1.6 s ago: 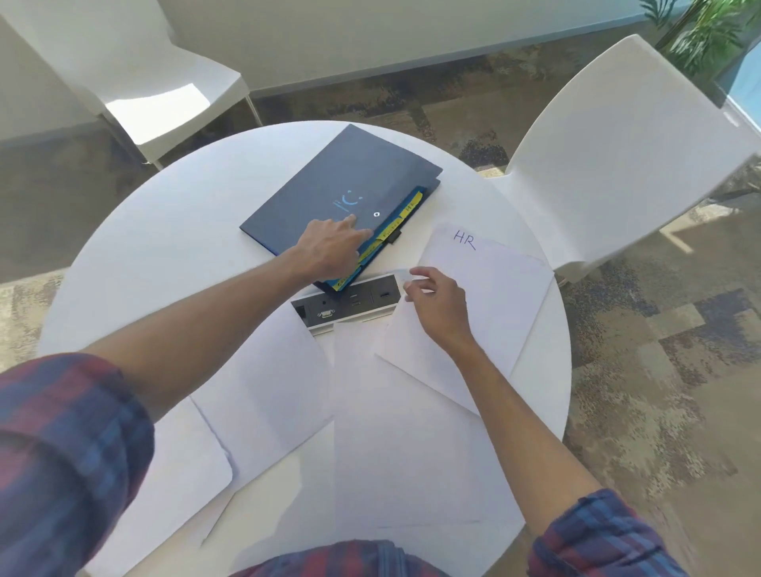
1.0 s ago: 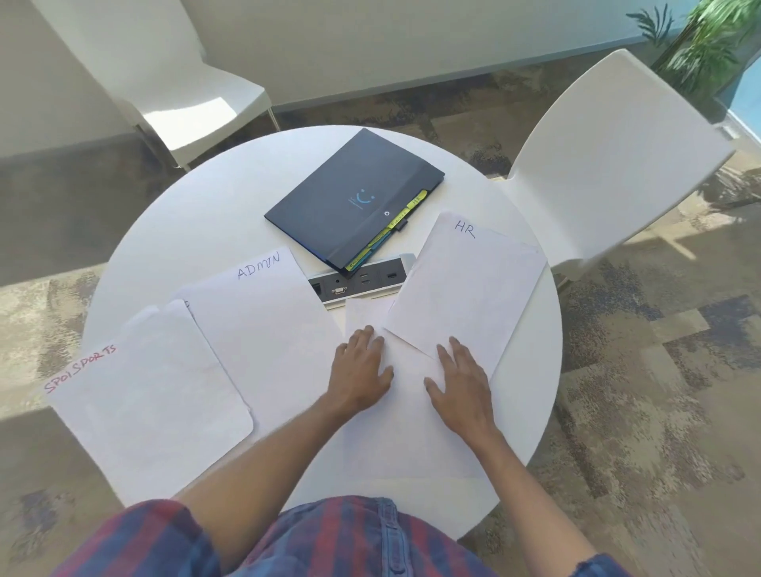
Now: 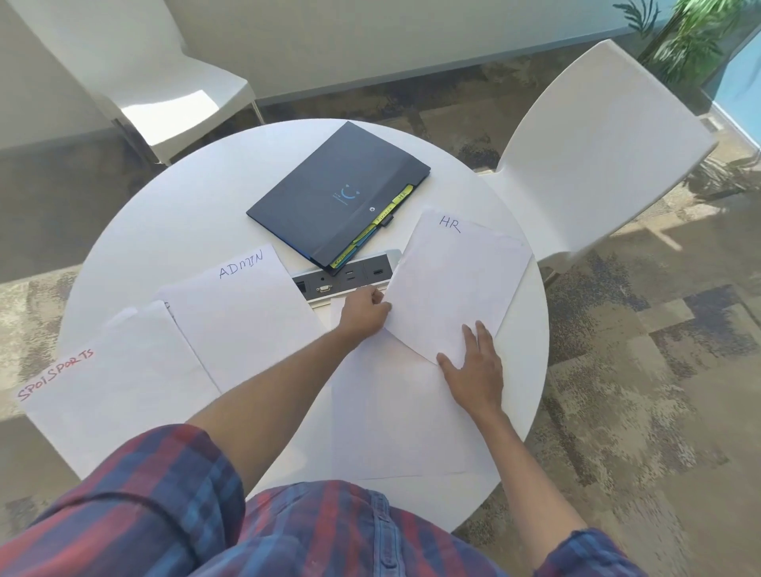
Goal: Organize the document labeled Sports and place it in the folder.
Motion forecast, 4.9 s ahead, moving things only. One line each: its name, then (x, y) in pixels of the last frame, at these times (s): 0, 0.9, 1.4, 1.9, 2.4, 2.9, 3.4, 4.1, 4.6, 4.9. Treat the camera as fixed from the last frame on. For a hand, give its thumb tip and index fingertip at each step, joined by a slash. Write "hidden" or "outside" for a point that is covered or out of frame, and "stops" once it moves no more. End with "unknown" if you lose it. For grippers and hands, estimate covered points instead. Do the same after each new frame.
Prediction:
white papers labeled HR: (457, 285) (432, 313) stops
envelopes labeled SPORTS in red: (119, 387) (112, 419) (119, 423) (111, 416) (101, 394) (144, 395) (224, 364) (264, 390) (275, 421) (281, 436)
left hand: (384, 306)/(382, 307) (186, 417)/(183, 405) (89, 459)/(69, 479) (71, 445)/(73, 445) (64, 421)/(68, 407) (92, 402)/(111, 385) (192, 378)/(206, 359) (220, 362)/(214, 343) (251, 369)/(251, 344) (254, 363)/(259, 349)
right hand: (443, 355)/(469, 327) (261, 414)/(261, 404) (193, 436)/(225, 401) (202, 430)/(218, 422) (179, 403)/(200, 399) (206, 354)/(218, 346) (282, 378)/(291, 368) (317, 391)/(330, 380) (326, 388)/(339, 385) (341, 389)/(347, 392)

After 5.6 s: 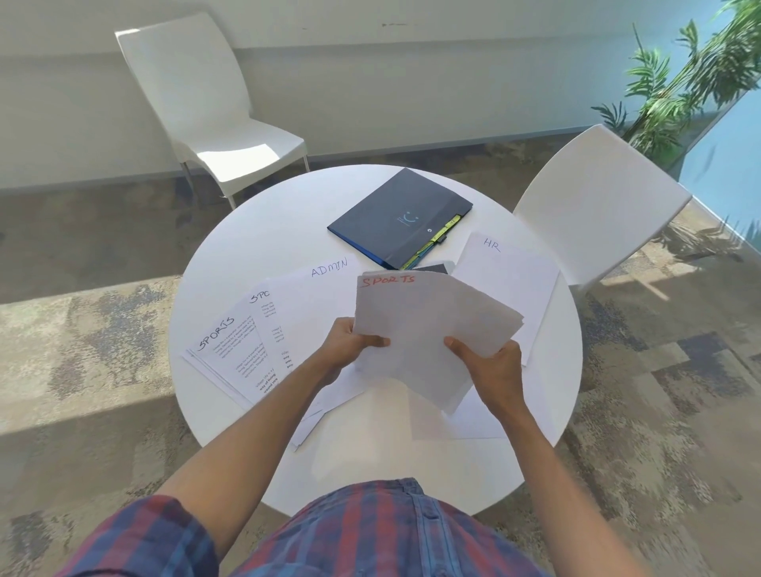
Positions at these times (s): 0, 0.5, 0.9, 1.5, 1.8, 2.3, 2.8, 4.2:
envelopes labeled SPORTS in red: (430, 333) (436, 329) (429, 332) (419, 339) (432, 331) (413, 345) (367, 381) (368, 379)
left hand: (389, 342)/(390, 327) (397, 333)/(396, 314) (394, 340)/(394, 330) (384, 331)/(385, 334) (380, 346)/(386, 335) (354, 363)/(358, 358) (303, 395)/(305, 387) (244, 375)/(246, 375)
right hand: (450, 338)/(460, 334) (458, 322)/(468, 317) (449, 336)/(458, 331) (454, 340)/(453, 341) (467, 330)/(466, 333) (443, 342)/(444, 346) (391, 365)/(393, 362) (275, 431)/(270, 387)

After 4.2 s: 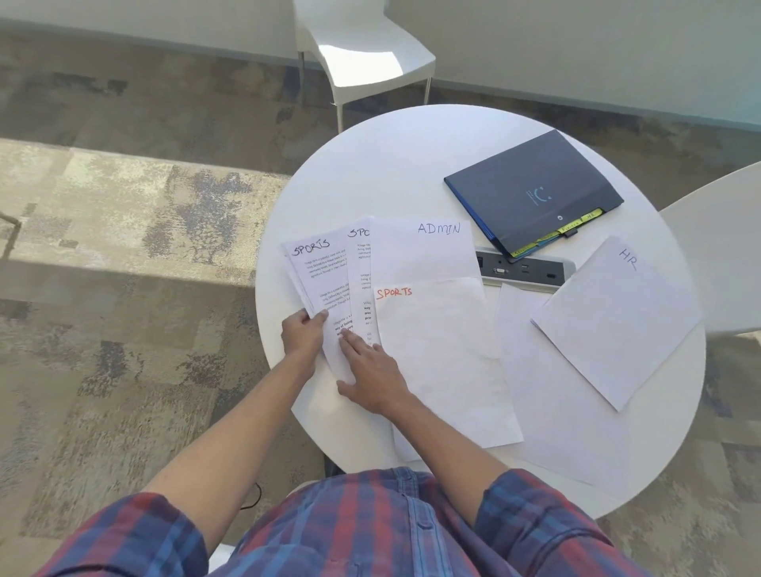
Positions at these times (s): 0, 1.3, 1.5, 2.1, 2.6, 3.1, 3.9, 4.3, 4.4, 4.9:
envelopes labeled SPORTS in red: (445, 363) (444, 367) (445, 366) (446, 381) (453, 382) (464, 421) stops
printed pages labeled SPORTS: (333, 289) (332, 289) (334, 287) (314, 284) (319, 292) (325, 273) (247, 234) (287, 258) (300, 263) (367, 280)
white paper labeled ADMIN: (423, 256) (423, 256) (423, 256) (423, 256) (402, 276) (427, 276) (488, 280) stops
left hand: (324, 313)/(325, 313) (352, 326)/(346, 305) (358, 329)/(349, 308) (328, 322)/(322, 298) (333, 324)/(313, 295) (308, 295)/(300, 260) (245, 227)/(240, 179) (263, 268)/(277, 200) (269, 272)/(289, 201) (315, 281)/(324, 212)
right hand: (340, 379)/(344, 333) (366, 338)/(379, 305) (375, 338)/(382, 307) (378, 343)/(386, 307) (353, 356)/(365, 317) (366, 347)/(387, 310) (345, 255)/(341, 276) (372, 246)/(345, 258) (381, 249)/(343, 261) (424, 270)/(422, 257)

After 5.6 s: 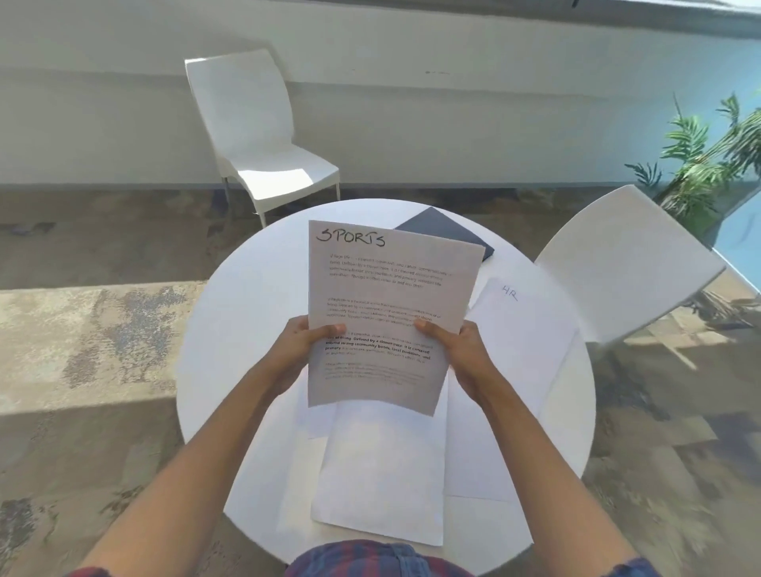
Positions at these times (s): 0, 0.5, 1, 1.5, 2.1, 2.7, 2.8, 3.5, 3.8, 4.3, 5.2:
printed pages labeled SPORTS: (385, 315) (422, 358) (428, 367) (418, 360) (423, 358) (436, 345) (435, 344) (434, 347) (432, 337) stops
left hand: (343, 330)/(352, 322) (390, 344)/(393, 332) (394, 341)/(400, 335) (388, 335)/(389, 334) (383, 324)/(386, 328) (370, 301)/(382, 312) (373, 299)/(382, 297) (384, 303)/(382, 311) (386, 301)/(370, 308) (382, 294)/(386, 295) (381, 286)/(391, 289)
right hand: (419, 323)/(414, 315) (447, 351)/(454, 342) (459, 358)/(465, 352) (454, 364)/(455, 362) (473, 350)/(470, 350) (490, 352)/(481, 343) (490, 351)/(480, 343) (487, 342)/(481, 338) (487, 347)/(477, 341) (494, 345)/(475, 339) (502, 347)/(503, 343)

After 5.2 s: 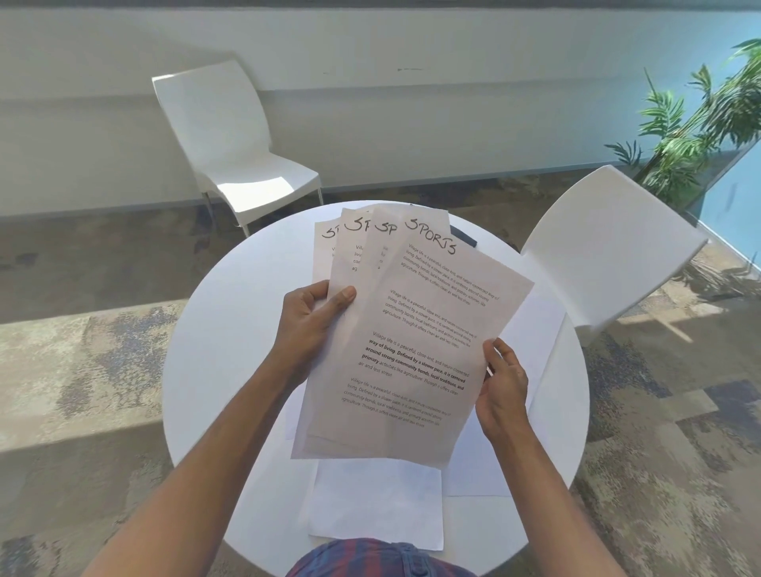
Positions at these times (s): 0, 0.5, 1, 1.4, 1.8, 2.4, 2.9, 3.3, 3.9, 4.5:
printed pages labeled SPORTS: (407, 338) (398, 348) (402, 357) (408, 331) (402, 339) (403, 361) (404, 366) (402, 365) (393, 356) (416, 329)
left hand: (352, 292)/(363, 293) (350, 289)/(361, 294) (368, 336)/(339, 271) (363, 319)/(368, 307) (363, 331)/(369, 320) (374, 340)/(374, 324) (379, 331)/(381, 325) (376, 336)/(381, 326) (366, 340)/(369, 333) (372, 347)/(376, 344)
right hand: (484, 342)/(485, 338) (468, 342)/(466, 337) (450, 336)/(441, 330) (450, 339)/(441, 333) (437, 347)/(435, 350) (438, 350)/(441, 347) (450, 329)/(444, 342) (460, 327)/(444, 345) (423, 366)/(423, 362) (442, 332)/(442, 333)

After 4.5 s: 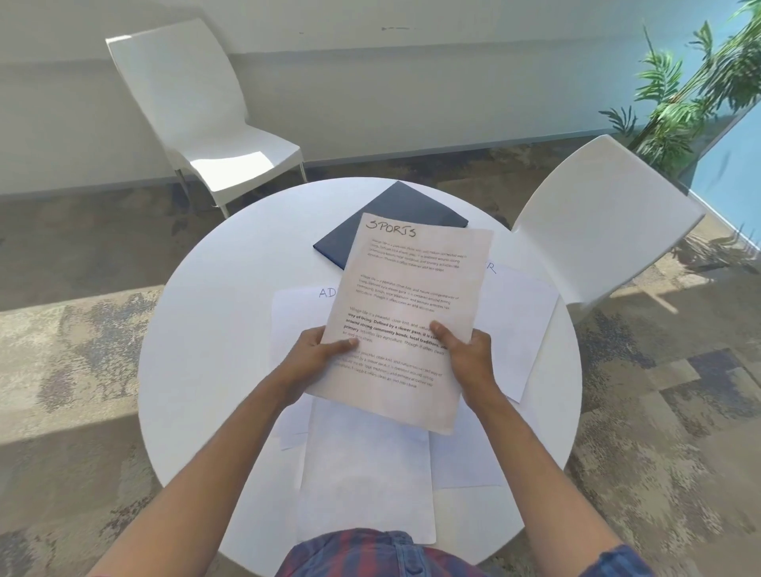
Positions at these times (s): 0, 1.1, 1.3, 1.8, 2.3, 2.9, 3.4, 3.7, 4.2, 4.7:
printed pages labeled SPORTS: (404, 321) (472, 303) (480, 302) (478, 295) (478, 293) (476, 296) (473, 296) (473, 296) (472, 299) (465, 286)
left hand: (358, 343)/(362, 339) (401, 261)/(388, 257) (415, 266)/(395, 239) (405, 260)/(407, 234) (404, 245)/(394, 247) (395, 265)/(406, 235) (393, 253)/(412, 251) (395, 263)/(387, 254) (383, 271)/(386, 258) (378, 243)/(398, 230)
right hand: (432, 324)/(433, 325) (486, 314)/(490, 312) (494, 312)/(500, 310) (492, 305)/(497, 302) (491, 306)/(496, 303) (490, 308)/(493, 302) (489, 309)/(492, 305) (488, 309)/(491, 304) (487, 312)/(490, 307) (484, 300)/(487, 296)

